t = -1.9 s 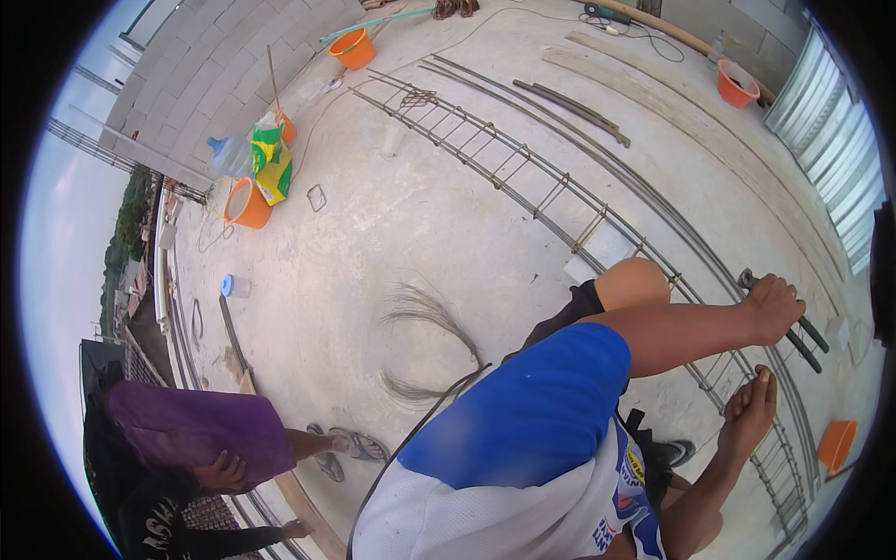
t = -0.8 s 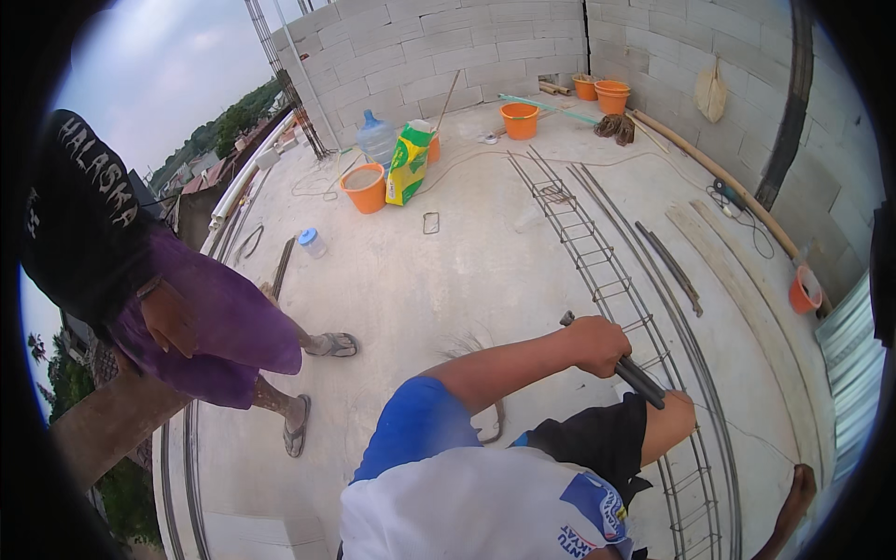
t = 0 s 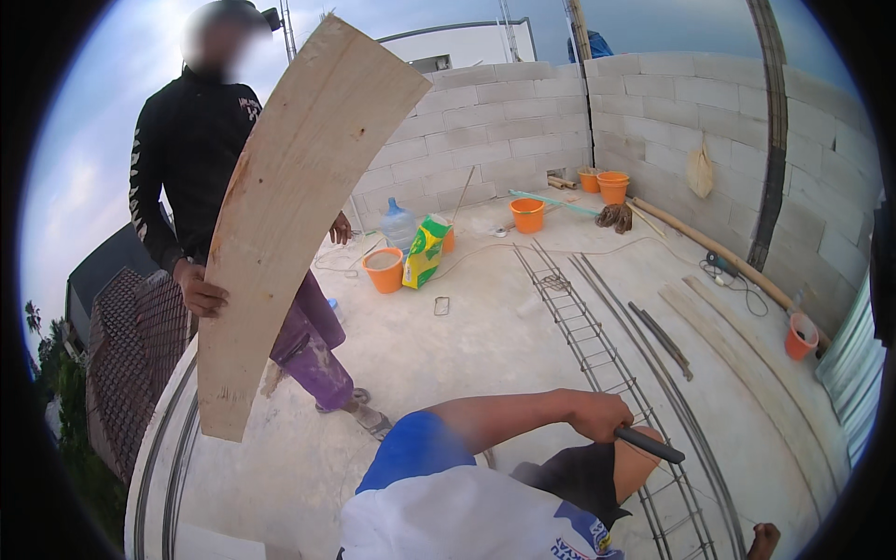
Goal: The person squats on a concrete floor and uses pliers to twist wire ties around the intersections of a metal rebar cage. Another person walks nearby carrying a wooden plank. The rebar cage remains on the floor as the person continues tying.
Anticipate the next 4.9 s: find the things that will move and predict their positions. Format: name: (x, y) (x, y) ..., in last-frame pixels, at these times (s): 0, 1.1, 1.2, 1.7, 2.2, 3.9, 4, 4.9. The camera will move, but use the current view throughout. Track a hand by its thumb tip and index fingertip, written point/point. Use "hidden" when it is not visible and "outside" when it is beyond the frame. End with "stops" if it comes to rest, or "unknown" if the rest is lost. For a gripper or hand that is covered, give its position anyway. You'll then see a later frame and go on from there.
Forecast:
black-handled pliers: (624, 433) (753, 393) (729, 376) (647, 425) hidden (641, 426) stops
thin tie wire: (736, 514) (714, 445) (691, 456) (696, 532) (757, 488) (709, 509) stops
left hand: (612, 437)/(613, 433) (747, 413)/(763, 391) (741, 374)/(743, 349) (640, 439)/(637, 422) (742, 476)/(740, 477) (705, 504)/(700, 505) (705, 503)/(700, 505) (692, 506)/(693, 505)
right hand: (759, 530)/(755, 532) (715, 485)/(711, 486) (696, 496)/(691, 497) outside (753, 525)/(755, 523) (683, 520)/(678, 519) stops

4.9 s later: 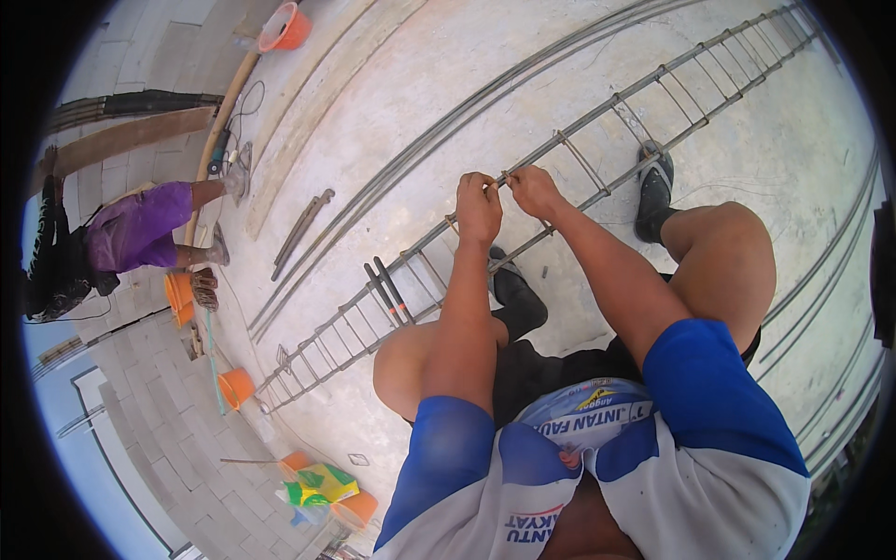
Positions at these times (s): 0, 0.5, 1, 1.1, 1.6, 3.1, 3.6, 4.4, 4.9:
black-handled pliers: (391, 295) (391, 295) (391, 295) (391, 295) (391, 295) (391, 295) (393, 294) (432, 232) (584, 140)
thin tie wire: (501, 181) (499, 179) (498, 180) (497, 178) (493, 179) (435, 171) (472, 129) stops
left hand: (493, 185)/(491, 183) (499, 190)/(487, 177) (500, 188)/(499, 173) (501, 184)/(499, 169) (493, 173)/(493, 163) (440, 168)/(427, 159) (415, 288)/(385, 285) (487, 242)/(484, 206) (477, 168)/(472, 157)
right hand: (508, 180)/(513, 189) (507, 180)/(516, 186) (507, 185)/(518, 189) (508, 185)/(518, 189) (508, 186)/(518, 187) (490, 172)/(474, 159) (574, 227)/(560, 202) (509, 214)/(492, 183) (629, 159)/(617, 143)

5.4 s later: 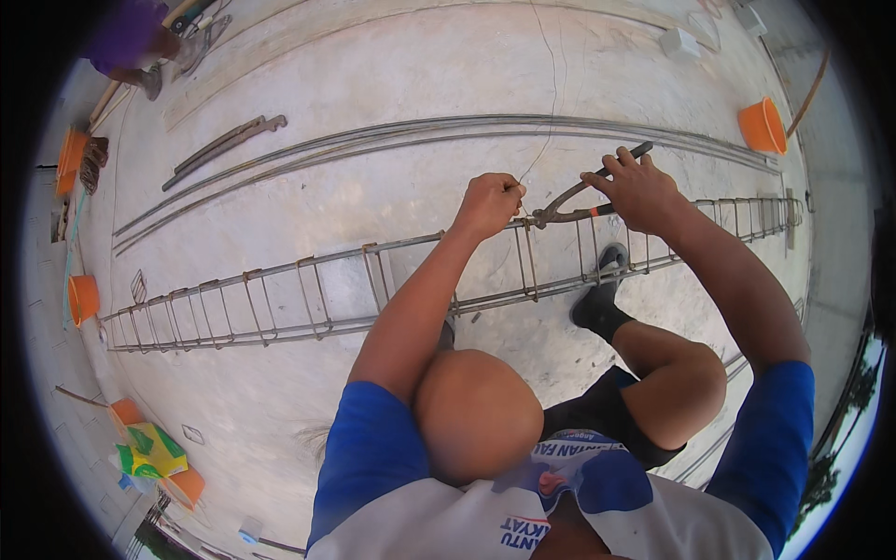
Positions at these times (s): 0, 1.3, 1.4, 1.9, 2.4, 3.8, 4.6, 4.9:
black-handled pliers: (588, 197) (553, 164) (554, 166) (545, 164) (577, 162) (610, 184) (709, 531) (720, 422)
thin tie wire: (538, 157) (580, 161) (583, 171) (643, 98) hidden (516, 152) (626, 463) (673, 464)
left hand: (522, 190)/(518, 199) (583, 179)/(572, 184) (580, 181)/(571, 183) (584, 171)/(571, 181) (598, 178)/(586, 175) (533, 147)/(513, 145) (809, 232)/(735, 14) (815, 302)/(754, 185)
right hand: (623, 201)/(590, 175) (564, 138)/(552, 131) (571, 143)/(566, 139) (566, 139)/(562, 128) (600, 166)/(587, 143) (634, 215)/(649, 215) (640, 404)/(707, 328) (725, 344)/(707, 296)

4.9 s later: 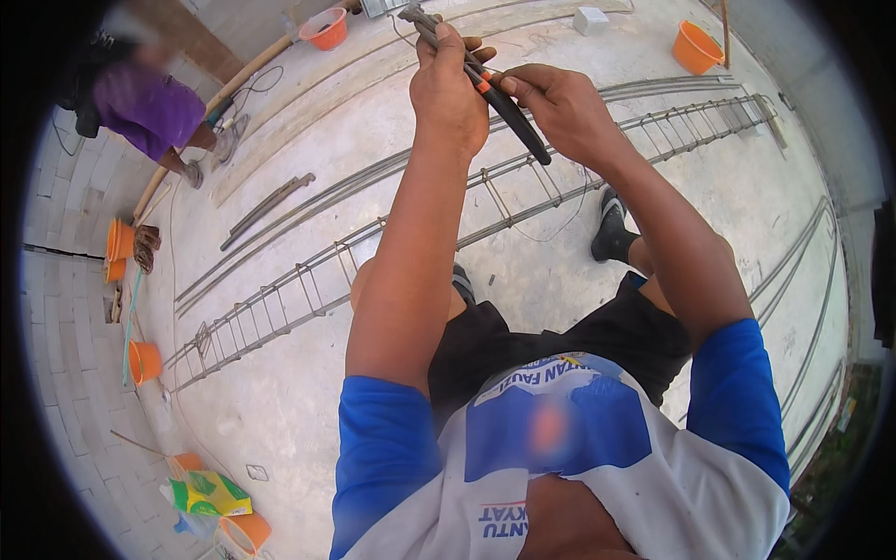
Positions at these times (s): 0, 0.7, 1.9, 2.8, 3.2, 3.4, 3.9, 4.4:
black-handled pliers: (479, 81) (469, 217) (458, 214) stops
thin tie wire: (582, 189) (566, 175) (550, 143) (526, 161) stops
left hand: (447, 23)/(459, 29) (467, 196)/(446, 192) (538, 120)/(527, 134) (517, 147)/(513, 156) (523, 146)/(523, 151) (528, 161)/(527, 159) (525, 172)/(517, 162) (525, 167)/(519, 154)
right hand: (510, 82)/(509, 84) (582, 181)/(582, 186) (572, 164)/(563, 162) (537, 168)/(535, 173) (532, 163)/(533, 173) stops

